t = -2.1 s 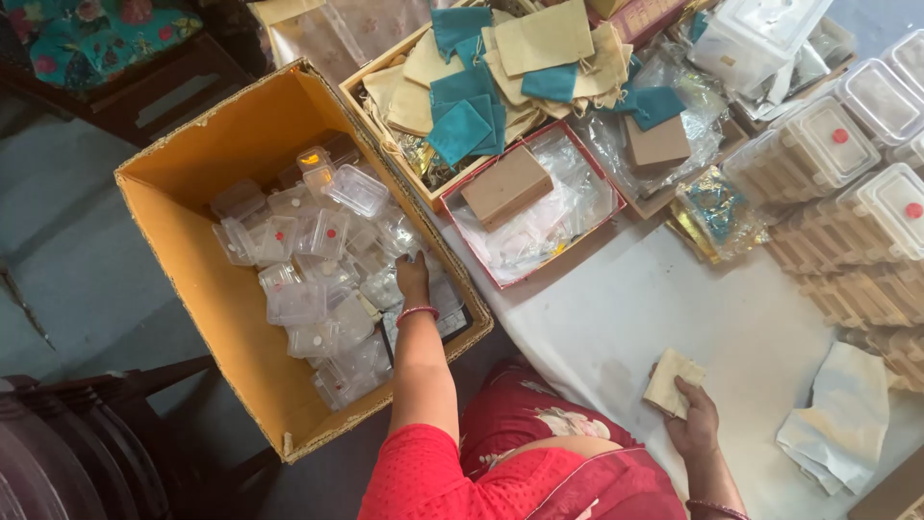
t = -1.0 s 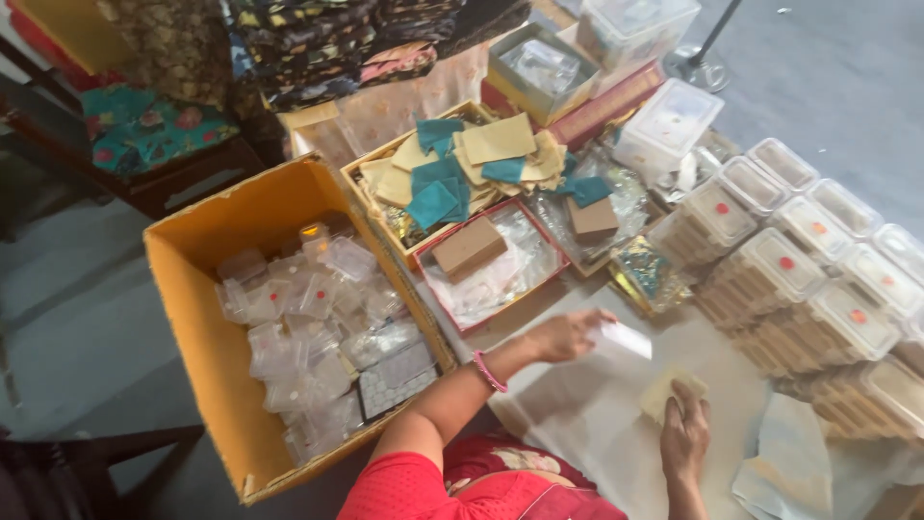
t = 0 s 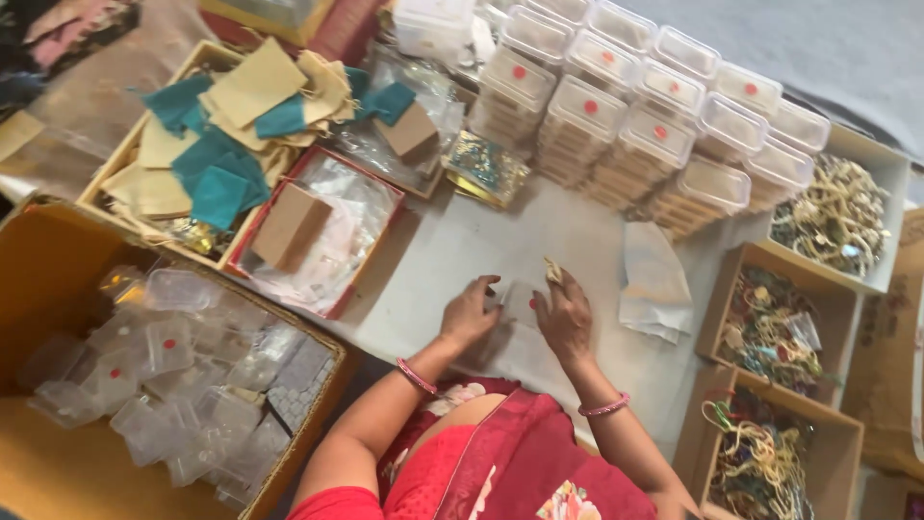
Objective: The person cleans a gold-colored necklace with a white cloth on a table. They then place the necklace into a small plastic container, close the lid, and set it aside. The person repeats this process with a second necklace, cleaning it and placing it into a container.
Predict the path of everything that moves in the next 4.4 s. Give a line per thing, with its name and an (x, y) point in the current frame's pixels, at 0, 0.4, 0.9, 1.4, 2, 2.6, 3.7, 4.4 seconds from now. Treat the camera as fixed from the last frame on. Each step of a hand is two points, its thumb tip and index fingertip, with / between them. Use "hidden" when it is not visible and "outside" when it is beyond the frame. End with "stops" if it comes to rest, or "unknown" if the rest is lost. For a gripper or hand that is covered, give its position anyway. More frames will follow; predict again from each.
small clear plastic container with red dot: (514, 300) (522, 312) (518, 290) (524, 282) (519, 294) (527, 296) stops
beige cloth pouch: (553, 273) (546, 320) (542, 292) (538, 274) (544, 253) (526, 347) (529, 298) (528, 298)
left hand: (502, 312)/(492, 276) (512, 331)/(524, 288) (510, 297)/(501, 274) (519, 280)/(515, 271) (517, 305)/(508, 255) (515, 292)/(514, 262) (506, 306)/(508, 296) (523, 325)/(521, 313)
right hand: (537, 294)/(550, 273) (536, 347)/(545, 330) (539, 313)/(542, 297) (533, 294)/(541, 276) (540, 270)/(540, 261) (531, 343)/(524, 335) (530, 319)/(524, 307) (556, 312)/(566, 296)

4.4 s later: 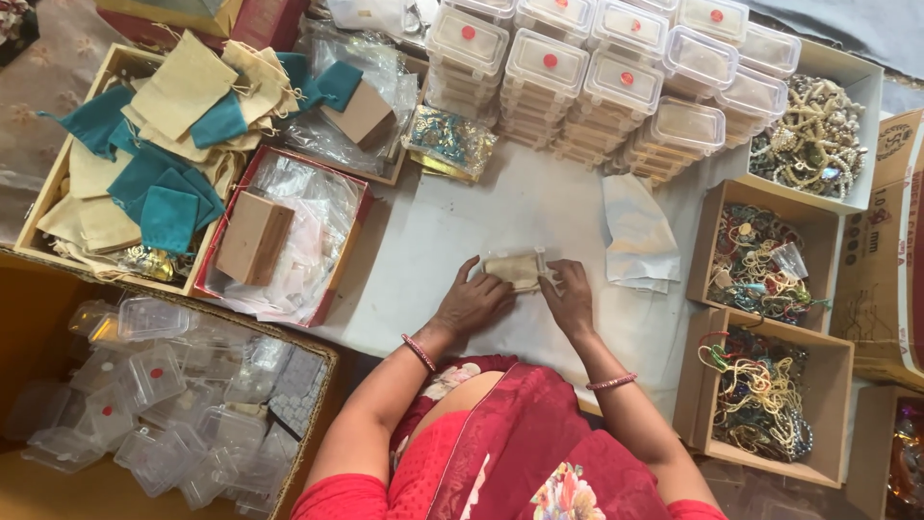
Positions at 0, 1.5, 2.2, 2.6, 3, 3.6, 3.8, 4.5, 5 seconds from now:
small clear plastic container with red dot: (515, 272) (517, 268) (520, 265) (509, 269) (500, 286) (713, 117) (707, 123) (695, 126) (708, 102)
white cloth: (640, 234) (640, 234) (640, 234) (640, 234) (640, 234) (640, 234) (640, 234) (640, 234) (553, 179)
left hand: (511, 300)/(507, 288) (517, 308)/(521, 283) (497, 293)/(505, 274) (494, 273)/(496, 243) (486, 284)/(488, 262) (480, 284)/(478, 257) (479, 284)/(477, 258) (477, 288)/(473, 261) (471, 284)/(462, 254)
right hand: (543, 281)/(551, 264) (553, 284)/(558, 262) (527, 296)/(525, 271) (525, 278)/(527, 254) (516, 289)/(515, 261) (724, 147)/(729, 133) (715, 149)/(721, 133) (695, 163)/(706, 139) (561, 214)/(553, 195)

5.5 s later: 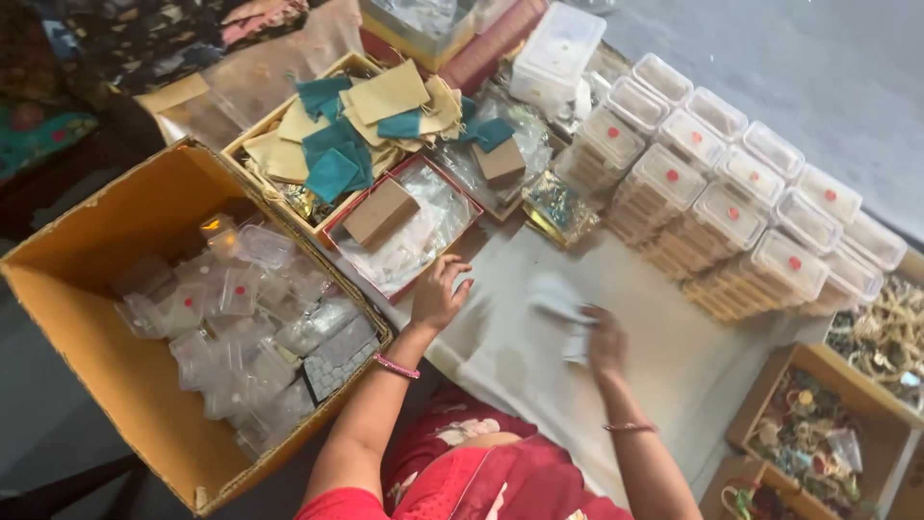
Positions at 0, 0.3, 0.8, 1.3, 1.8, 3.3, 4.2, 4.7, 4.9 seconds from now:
white cloth: (563, 311) (653, 314) (674, 334) (674, 334) (674, 334) (674, 334) (674, 334) (674, 334) (663, 334)
pale gold beaded necklace: hidden hidden hidden hidden hidden hidden (862, 390) (644, 335) (593, 334)
left hand: (471, 280)/(467, 267) (476, 277)/(474, 268) (492, 265)/(495, 250) (491, 239)/(491, 233) (491, 246)/(490, 241) (538, 320)/(540, 274) (531, 315)/(538, 278) (555, 306)/(555, 286) (546, 298)/(543, 289)
right hand: (601, 316)/(586, 311) (623, 343)/(659, 324) (598, 347)/(617, 331) (709, 370)/(731, 362) (789, 426)/(796, 419) (899, 409)/(896, 411) (916, 399)/(921, 398) (686, 326)/(689, 321) (663, 337)/(675, 327)

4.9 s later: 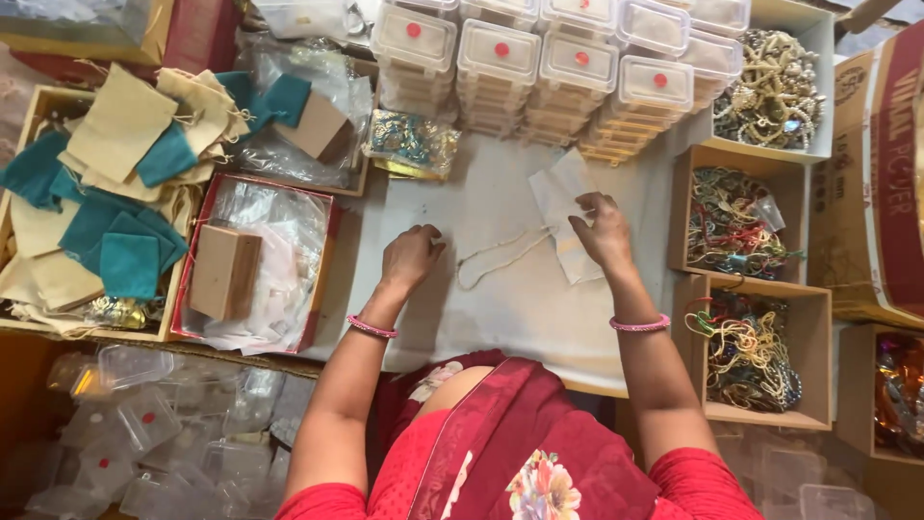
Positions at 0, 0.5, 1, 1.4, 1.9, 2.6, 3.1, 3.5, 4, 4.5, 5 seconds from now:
white cloth: (569, 214) (602, 216) (507, 215) (510, 196) (562, 207) (584, 204) (561, 216) (451, 236) (510, 223) (555, 219) (541, 223)
pale gold beaded necklace: (504, 254) (516, 251) (489, 254) (495, 250) (514, 252) (515, 253) (512, 257) (523, 255) (488, 259) (507, 251) (503, 252)
left hand: (442, 245)/(436, 236) (461, 255)/(454, 245) (460, 254)/(450, 247) (464, 255)/(453, 244) (460, 253)/(451, 245) (458, 254)/(450, 245) (455, 258)/(448, 251) (455, 255)/(446, 251) (458, 256)/(446, 250) (454, 254)/(444, 250) (451, 255)/(443, 249)
right hand: (568, 221)/(575, 204) (597, 227)/(604, 224) (509, 263)/(511, 232) (507, 236)/(502, 224) (574, 246)/(567, 223) (578, 246)/(570, 221) (581, 263)/(565, 237) (489, 278)/(466, 253) (530, 254)/(518, 234) (575, 256)/(562, 233) (574, 261)/(556, 235)

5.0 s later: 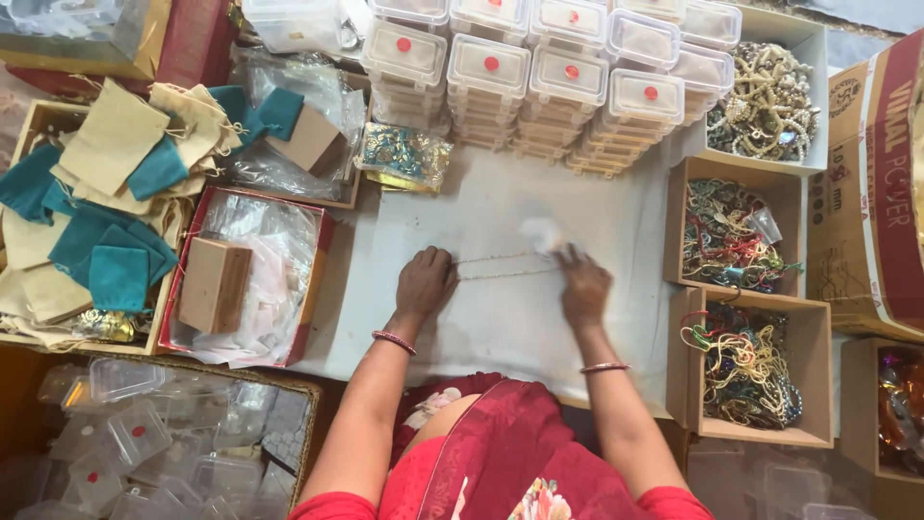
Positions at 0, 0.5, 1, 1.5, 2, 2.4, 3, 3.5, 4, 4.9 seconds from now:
white cloth: (543, 237) (475, 243) (461, 246) (522, 220) (578, 233) (612, 262) (612, 262) (609, 247) (468, 240) (476, 255)
pale gold beaded necklace: (505, 266) (482, 268) (531, 265) (492, 267) (512, 267) (509, 255) (513, 270) (517, 270) (532, 250) (544, 259)
left hand: (453, 268)/(445, 263) (455, 268)/(450, 262) (451, 264)/(447, 258) (455, 263)/(447, 258) (460, 267)/(456, 264) (502, 248)/(500, 243) (508, 272)/(505, 265) (472, 269)/(469, 262) (457, 272)/(448, 261) (454, 272)/(447, 260)
right hand: (577, 275)/(558, 249) (514, 280)/(500, 253) (492, 276)/(475, 260) (539, 260)/(527, 238) (602, 274)/(587, 246) (501, 272)/(509, 236) (520, 278)/(520, 257) (588, 258)/(600, 242) (481, 273)/(473, 254) (505, 282)/(489, 266)

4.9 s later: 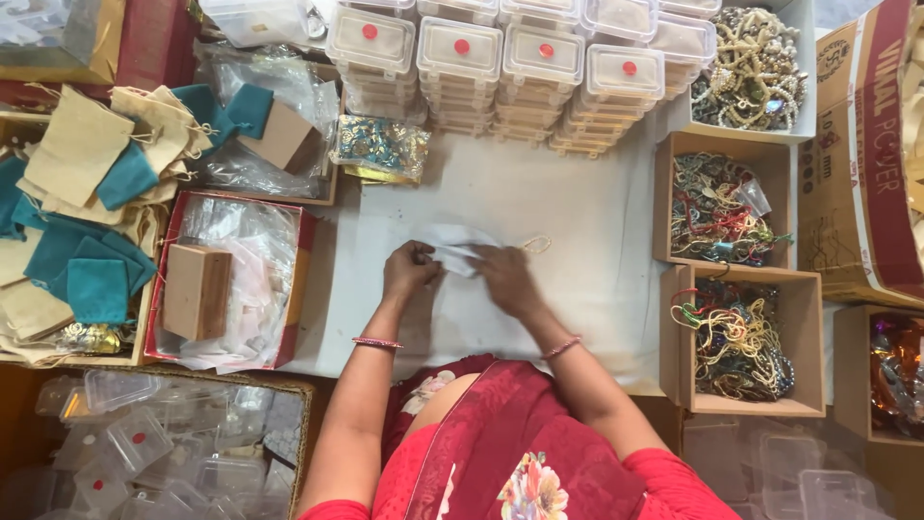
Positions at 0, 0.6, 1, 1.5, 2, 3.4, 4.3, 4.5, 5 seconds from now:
white cloth: (458, 248) (606, 240) (542, 207) (512, 230) (450, 245) (614, 262) stops
pale gold beaded necklace: (530, 247) (493, 260) (492, 263) (470, 252) (529, 260) (485, 248) (481, 257) (466, 231) (475, 248)
left hand: (439, 267)/(432, 255) (438, 263)/(430, 252) (440, 263)/(432, 252) (418, 254)/(414, 246) (439, 252)/(435, 245) (482, 239)/(475, 239) (478, 249)/(484, 260) (460, 238)/(473, 224) (473, 250)/(482, 255)
right hand: (491, 273)/(474, 258) (558, 253)/(553, 242) (551, 225)/(550, 211) (548, 256)/(528, 235) (484, 273)/(467, 256) (490, 254)/(490, 227) (491, 260)/(499, 254) (474, 275)/(482, 271) (480, 257)/(487, 250)

